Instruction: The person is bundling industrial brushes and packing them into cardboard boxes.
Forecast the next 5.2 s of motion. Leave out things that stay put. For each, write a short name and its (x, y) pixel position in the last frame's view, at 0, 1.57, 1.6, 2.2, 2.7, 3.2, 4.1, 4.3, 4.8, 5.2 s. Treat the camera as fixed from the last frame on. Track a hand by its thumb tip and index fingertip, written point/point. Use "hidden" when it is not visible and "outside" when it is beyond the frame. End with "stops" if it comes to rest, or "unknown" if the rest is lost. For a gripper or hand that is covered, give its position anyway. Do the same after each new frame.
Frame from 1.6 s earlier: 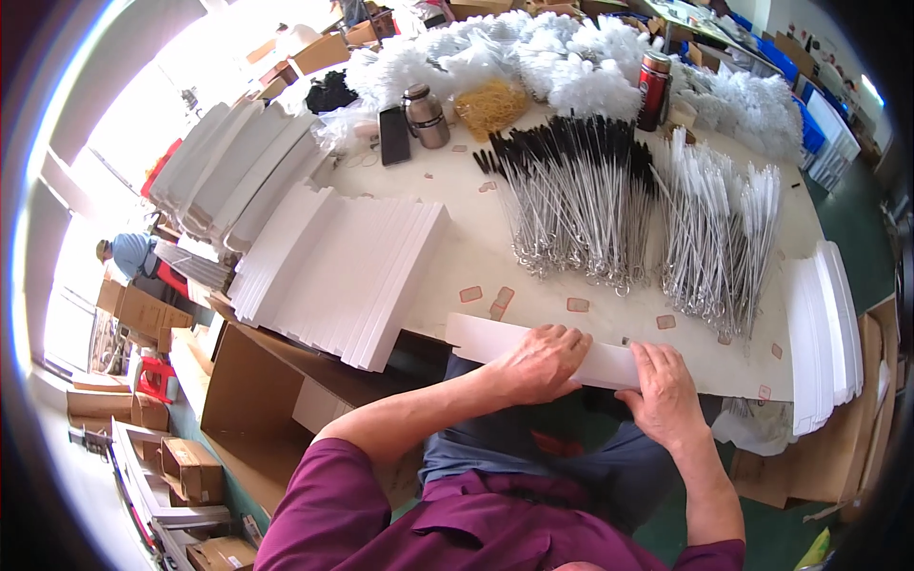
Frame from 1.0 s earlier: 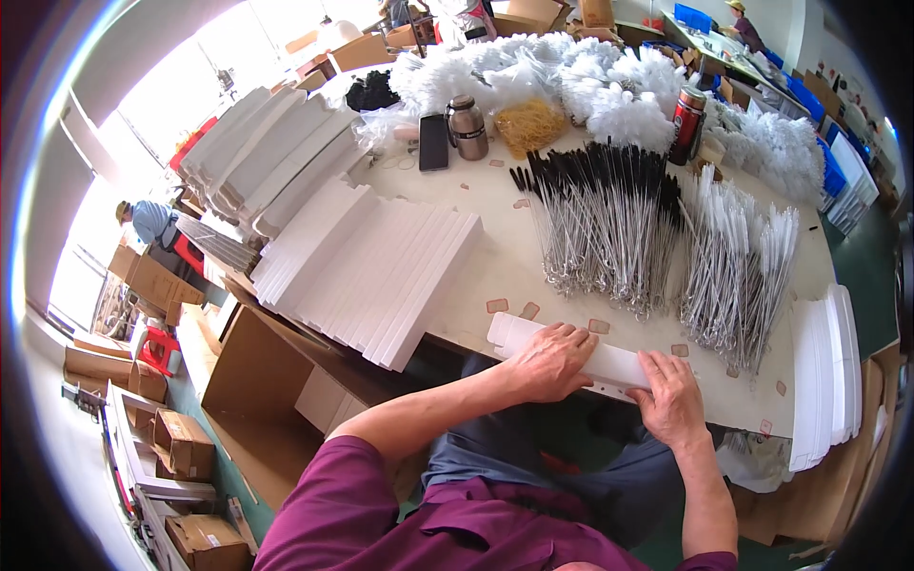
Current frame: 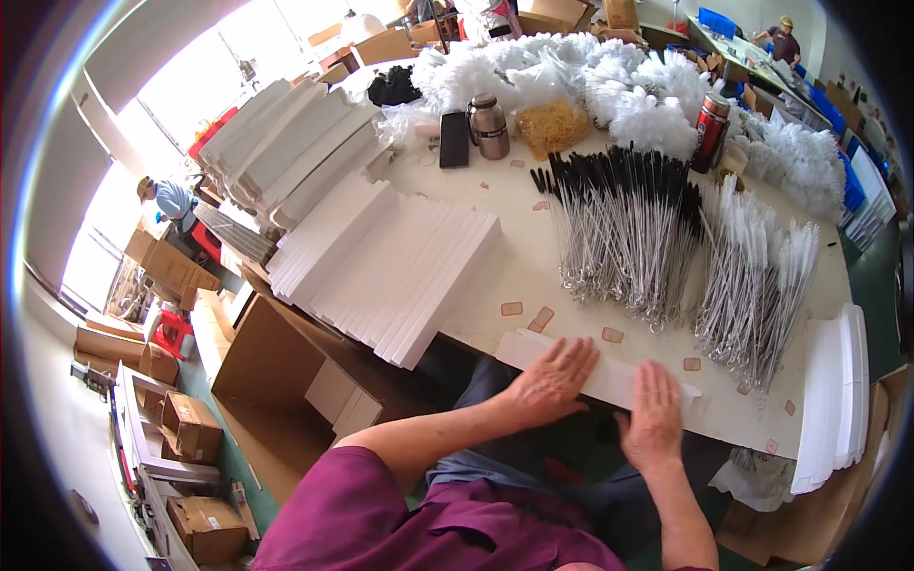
long white cardboard box: (600, 375) (539, 435) (538, 435) (534, 446) (530, 454) (540, 458) (528, 447) (547, 447) (548, 445) (567, 378)
left hand: (583, 406)/(593, 351) (586, 437)/(604, 385) (587, 438)/(607, 386) (590, 441)/(599, 401) (589, 451)/(591, 409) (589, 448)/(591, 396) (580, 453)/(586, 409) (581, 446)/(584, 404) (585, 447)/(588, 406) (568, 402)/(578, 357)
right hand: (626, 414)/(647, 368) (613, 422)/(615, 416) (610, 423)/(612, 418) (600, 426)/(607, 415) (597, 433)/(606, 412) (592, 424)/(595, 420) (608, 419)/(609, 423) (598, 423)/(605, 411) (586, 430)/(603, 406) (665, 388)/(677, 368)

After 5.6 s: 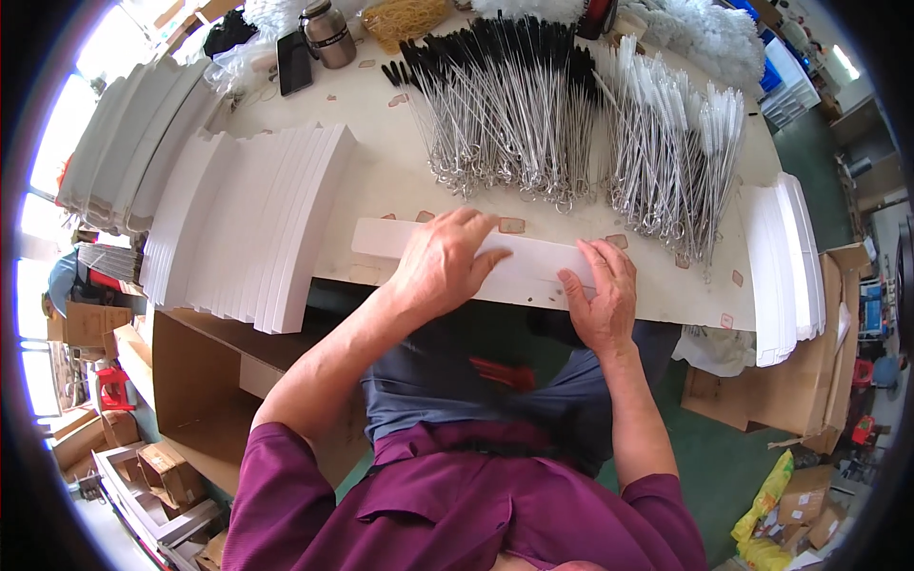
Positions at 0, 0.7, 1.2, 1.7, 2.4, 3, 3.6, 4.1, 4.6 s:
bundle of black and white wire brushes: hidden (520, 133) (490, 76) (500, 105) (679, 227) (675, 230) (678, 224) (688, 203) (683, 182)
left hand: (501, 255)/(496, 217) (520, 186)/(533, 163) (479, 117)/(475, 115) (456, 187)/(451, 185) (566, 337)/(584, 324) (647, 233)/(651, 223) (647, 201)/(650, 195) (660, 63)/(668, 61) outside/(615, 2)
right hand: (563, 272)/(585, 243) (564, 273)/(585, 246) (508, 187)/(523, 141) (527, 130)/(497, 123) (682, 221)/(659, 211) (666, 233)/(660, 237) (675, 217)/(656, 222) (688, 187)/(669, 185) (682, 180)/(656, 185)

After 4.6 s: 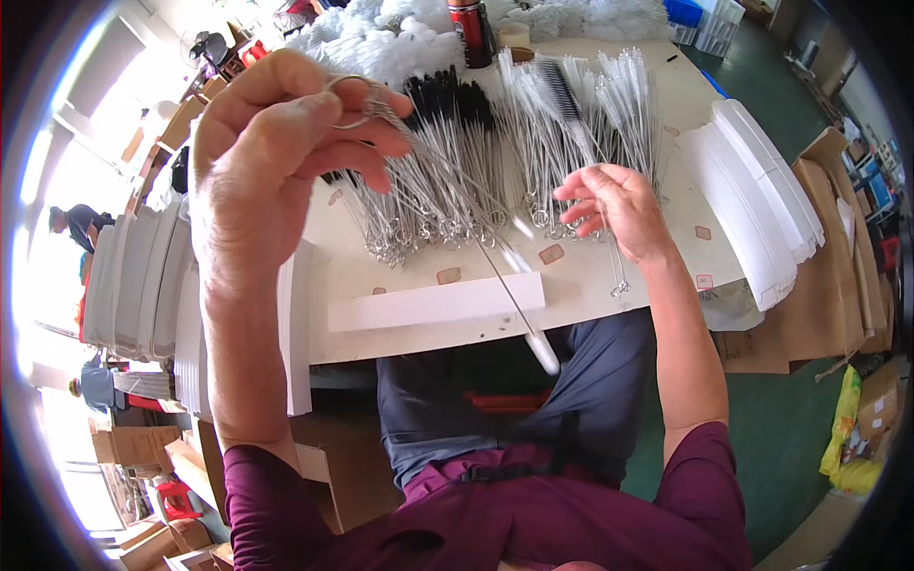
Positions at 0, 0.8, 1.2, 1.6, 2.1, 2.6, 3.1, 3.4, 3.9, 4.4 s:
long white cardboard box: (437, 303) (437, 303) (437, 303) (437, 303) (442, 327) (296, 250) (315, 264) (322, 266) (364, 299) (402, 361)
bundle of black and white wire brushes: (593, 168) (506, 297) (507, 305) (532, 318) (557, 322) (501, 358) (488, 371) (490, 362) hidden hidden
left hand: (312, 85)/(337, 106) (416, 222)/(413, 226) (419, 247)/(416, 244) (449, 324)/(447, 293) (426, 358)/(408, 312) (324, 268)/(343, 255) (324, 266)/(354, 248) (340, 275)/(371, 257) (401, 306)/(433, 290) (473, 390)/(469, 336)
right hand: (589, 168)/(570, 184) (527, 307)/(506, 325) (530, 321)/(513, 339) (542, 333)/(529, 353) (566, 339)/(548, 358) (522, 372)/(510, 392) (505, 384)/(502, 403) (507, 376)/(507, 390) (466, 345)/(468, 321) (490, 367)/(503, 350)

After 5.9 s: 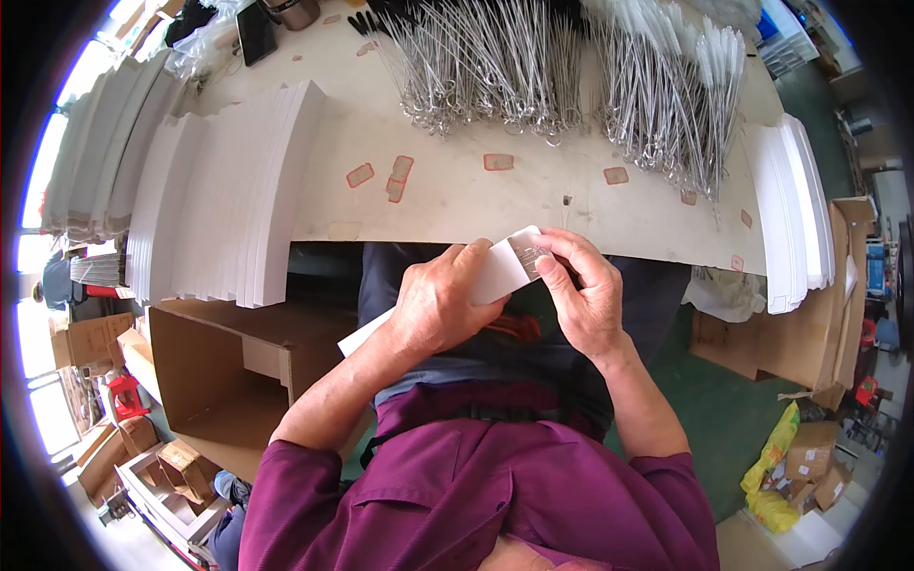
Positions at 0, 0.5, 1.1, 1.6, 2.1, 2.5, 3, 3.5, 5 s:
long white cardboard box: (446, 295) (462, 302) (467, 320) (477, 324) (480, 319) (482, 318) (482, 319) (473, 317) (163, 213)
left hand: (496, 298)/(486, 247) (503, 302)/(496, 231) (516, 314)/(510, 262) (515, 320)/(503, 267) (516, 318)/(497, 268) (515, 317)/(498, 273) (514, 315)/(497, 270) (500, 311)/(488, 272) (198, 181)/(185, 164)
right hand: (542, 257)/(539, 237) (530, 276)/(529, 250) (537, 282)/(527, 258) (525, 290)/(518, 276) (511, 280)/(517, 284) (521, 274)/(526, 287) (519, 279)/(523, 291) (487, 302)/(497, 262) (519, 218)/(519, 217)

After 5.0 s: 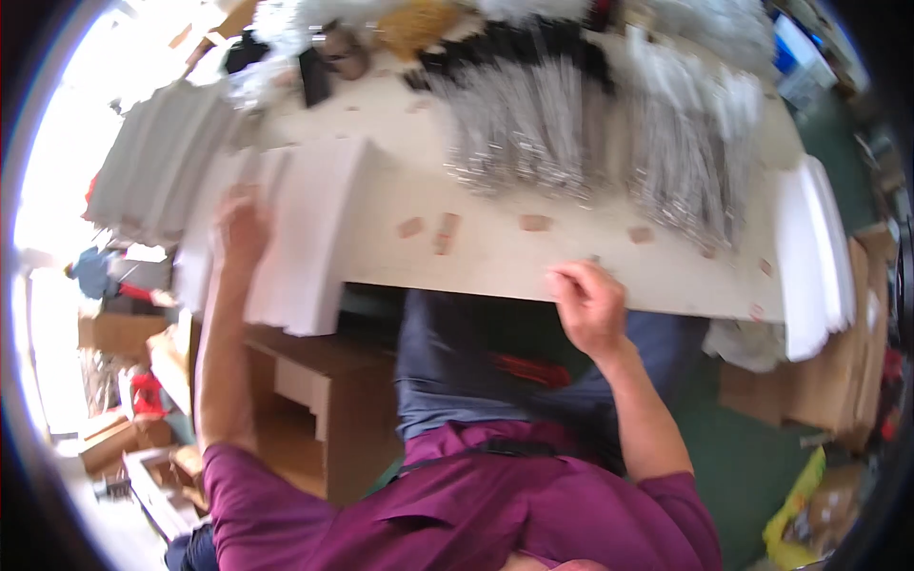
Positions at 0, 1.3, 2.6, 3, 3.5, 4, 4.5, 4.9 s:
long white cardboard box: hidden hidden (816, 264) (819, 267) (594, 259) (539, 279) (527, 281) (518, 284)
left hand: (269, 206)/(258, 188) (252, 232)/(244, 217) (469, 251)/(469, 227) (471, 250)/(472, 227) (552, 323)/(570, 288) (577, 320)/(603, 264) (567, 307)/(591, 256) (567, 306)/(590, 259)
right hand: (563, 277)/(563, 276) (584, 280)/(584, 278) (791, 335)/(810, 318) (788, 333)/(811, 322) (661, 338)/(676, 290) (622, 334)/(623, 291) (621, 318)/(651, 281) (620, 314)/(634, 291)

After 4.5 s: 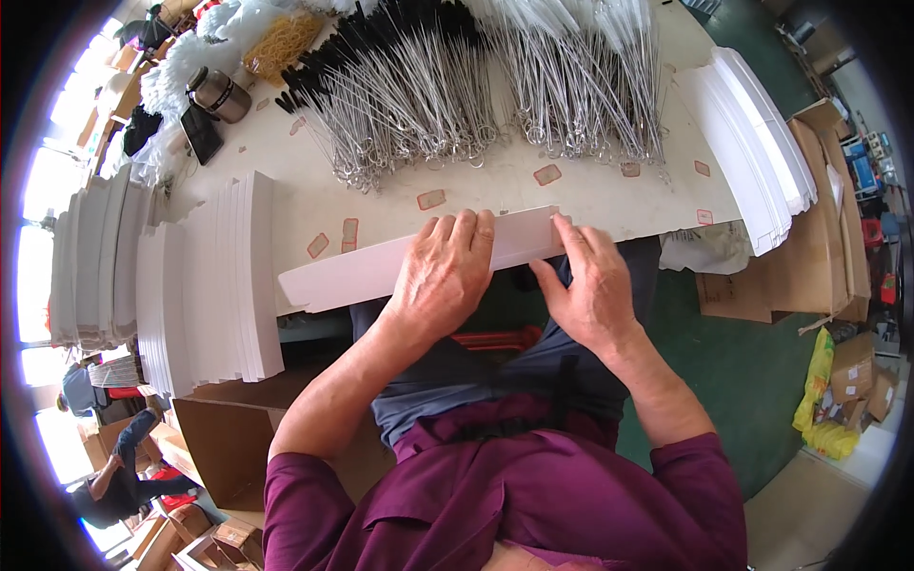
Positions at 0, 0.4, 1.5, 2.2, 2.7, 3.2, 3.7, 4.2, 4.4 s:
long white cardboard box: (428, 261) (420, 268) (435, 264) (456, 262) (453, 239) (465, 251) (477, 263) (426, 322) (436, 312)
left hand: (482, 272)/(484, 213) (481, 271)/(484, 216) (500, 277)/(507, 225) (484, 290)/(476, 232) (462, 263)/(444, 213) (482, 292)/(457, 226) (415, 307)/(383, 256) (480, 319)/(460, 269) (471, 315)/(449, 266)
right hand: (541, 264)/(560, 216) (536, 261)/(547, 232) (533, 273)/(534, 215) (523, 276)/(515, 224) (532, 246)/(517, 206) (497, 281)/(481, 224) (569, 258)/(566, 210) (518, 277)/(503, 246) (522, 277)/(526, 240)

